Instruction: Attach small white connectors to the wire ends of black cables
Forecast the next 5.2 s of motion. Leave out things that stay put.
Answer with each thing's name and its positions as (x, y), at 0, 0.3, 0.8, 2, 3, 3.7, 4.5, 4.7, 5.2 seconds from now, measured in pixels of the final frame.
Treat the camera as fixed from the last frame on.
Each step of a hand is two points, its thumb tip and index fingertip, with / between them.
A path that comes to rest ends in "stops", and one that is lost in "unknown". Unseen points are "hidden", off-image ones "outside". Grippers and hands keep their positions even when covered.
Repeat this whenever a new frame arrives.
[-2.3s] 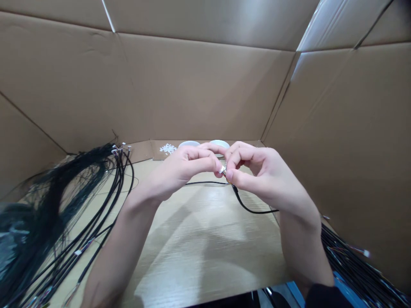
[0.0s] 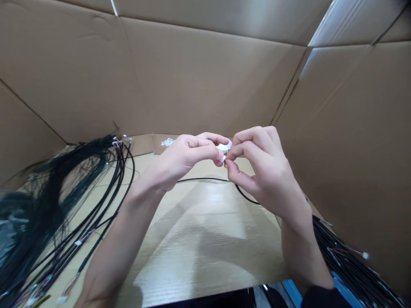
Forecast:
small white connector: (224, 159) (227, 158) (231, 161) (227, 155) (219, 145) (223, 151) (222, 153) stops
left hand: (224, 157)/(219, 169) (227, 157)/(226, 169) (232, 158)/(227, 174) (226, 151)/(225, 162) (223, 142)/(223, 155) (227, 147)/(228, 159) (225, 161)/(226, 164) (223, 155)/(223, 155) (222, 146)/(218, 145)
right hand: (232, 157)/(226, 166) (238, 160)/(236, 168) (241, 159)/(236, 172) (228, 158)/(229, 160) (226, 157)/(227, 158) (225, 160)/(230, 171) (223, 161)/(226, 177) (220, 162)/(224, 168) (225, 156)/(231, 167)

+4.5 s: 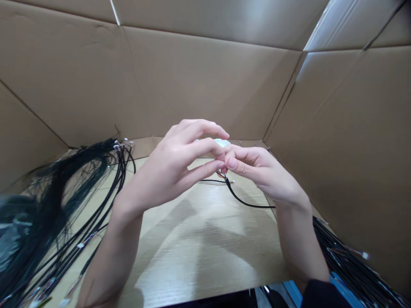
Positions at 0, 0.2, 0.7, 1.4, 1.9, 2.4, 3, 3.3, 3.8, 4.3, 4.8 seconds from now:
black cable with colored wire ends: (247, 204) (247, 201) (248, 203) (254, 205) (259, 204) (260, 203) (259, 197) (258, 194) (256, 192) (255, 184) (260, 197)
small white connector: (221, 155) (220, 156) (220, 157) (229, 160) (234, 162) (235, 160) (236, 158) (234, 157) stops
left hand: (223, 163)/(224, 166) (221, 157)/(221, 157) (220, 149)/(216, 148) (233, 160)/(219, 147) (240, 163)/(220, 144) (241, 161)/(217, 143) (249, 158)/(211, 139) (245, 156)/(211, 139) (240, 154)/(207, 137) (244, 155)/(209, 139) (242, 157)/(210, 139)
right hand: (221, 163)/(224, 178) (219, 165)/(222, 170) (223, 159)/(229, 169) (233, 162)/(243, 171) (238, 166)/(251, 175) (237, 163)/(246, 172) (235, 161)/(245, 172) (232, 159)/(242, 169) (232, 155)/(239, 165) (231, 157)/(239, 164) (240, 151)/(240, 156)

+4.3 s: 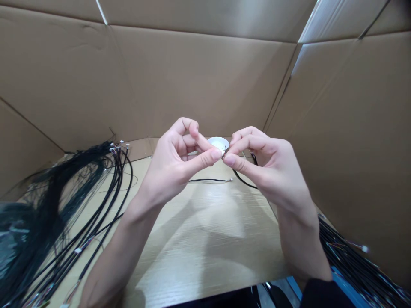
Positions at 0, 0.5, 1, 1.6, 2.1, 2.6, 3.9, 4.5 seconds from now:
black cable with colored wire ends: (247, 184) (253, 197) (251, 197) (246, 193) (243, 193) (243, 194) (246, 189) (243, 188)
small white connector: (223, 153) (225, 154) (226, 156) (210, 145) (208, 142) (208, 142) (207, 135) (213, 145)
left hand: (234, 155)/(199, 139) (233, 157)/(200, 139) (236, 158)/(202, 141) (216, 143)/(189, 131) (215, 140)/(185, 128) (215, 140)/(185, 129) (213, 134)/(179, 126) (218, 144)/(186, 134)
right hand: (222, 157)/(230, 164) (231, 150)/(231, 155) (226, 157)/(234, 169) (223, 148)/(231, 141) (210, 158)/(212, 140) (206, 162)/(220, 148) (224, 140)/(244, 141) (225, 149)/(243, 142)

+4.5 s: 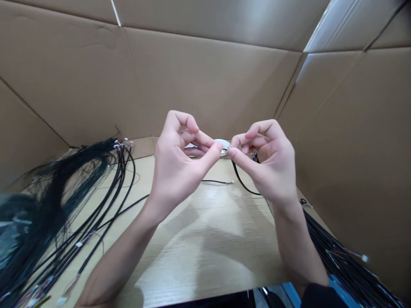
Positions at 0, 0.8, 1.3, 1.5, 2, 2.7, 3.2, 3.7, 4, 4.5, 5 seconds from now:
black cable with colored wire ends: (247, 189) (241, 186) (254, 196) (260, 201) (254, 195) (251, 201) (249, 197) (249, 201) (248, 198) (218, 183) (224, 183)
small white connector: (220, 145) (220, 134) (231, 142) (229, 143) (225, 145) (221, 148) (217, 146) (212, 145) (209, 144) (226, 145) (224, 160)
left hand: (224, 145)/(195, 134) (213, 138)/(205, 130) (224, 153)/(238, 160) (224, 157)/(238, 166) (216, 152)/(228, 162) (216, 150)/(218, 154) (218, 155)/(225, 164) (218, 152)/(207, 164) (214, 145)/(203, 154) (220, 158)/(223, 164) (229, 163)/(230, 176)
right hand: (231, 151)/(249, 144) (230, 140)/(253, 141) (238, 146)/(260, 146) (240, 149)/(262, 150) (230, 148)/(251, 148) (228, 147)/(247, 147) (228, 150)/(250, 149) (224, 153)/(243, 150) (223, 151)/(244, 145) (236, 161)/(261, 187) (239, 173)/(252, 202)

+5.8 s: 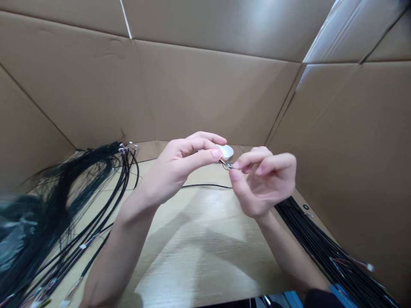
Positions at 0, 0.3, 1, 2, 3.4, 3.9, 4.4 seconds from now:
black cable with colored wire ends: (222, 187) (245, 203) (221, 186) (219, 185) (219, 185) (222, 186) (223, 187)
left hand: (224, 155)/(229, 167) (220, 161)/(224, 170) (225, 158)/(231, 173) (229, 155)/(232, 162) (233, 161)/(231, 175) (233, 162)/(230, 172) (229, 151)/(226, 166)
right hand: (237, 168)/(260, 183) (234, 167)/(260, 164) (232, 169)/(256, 190) (234, 179)/(250, 209) (229, 171)/(242, 197) (233, 165)/(255, 171) (236, 163)/(259, 170)

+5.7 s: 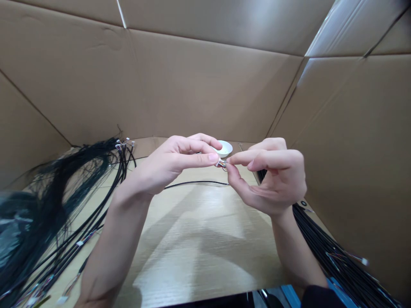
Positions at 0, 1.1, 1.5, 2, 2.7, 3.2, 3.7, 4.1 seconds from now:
black cable with colored wire ends: (220, 182) (217, 183) (246, 197) (245, 196) (215, 183) (246, 204) (245, 213) (246, 210)
left hand: (225, 160)/(227, 168) (223, 158)/(221, 166) (223, 155)/(223, 164) (227, 158)/(223, 166) (223, 150)/(216, 151) (225, 166)/(227, 170) (216, 155)/(226, 165) (221, 161)/(222, 157)
right hand: (230, 161)/(245, 177) (229, 159)/(238, 176) (223, 160)/(231, 151) (230, 160)/(230, 167) (227, 168)/(227, 184) (224, 170)/(226, 183) (218, 168)/(221, 177) (219, 167)/(226, 174)

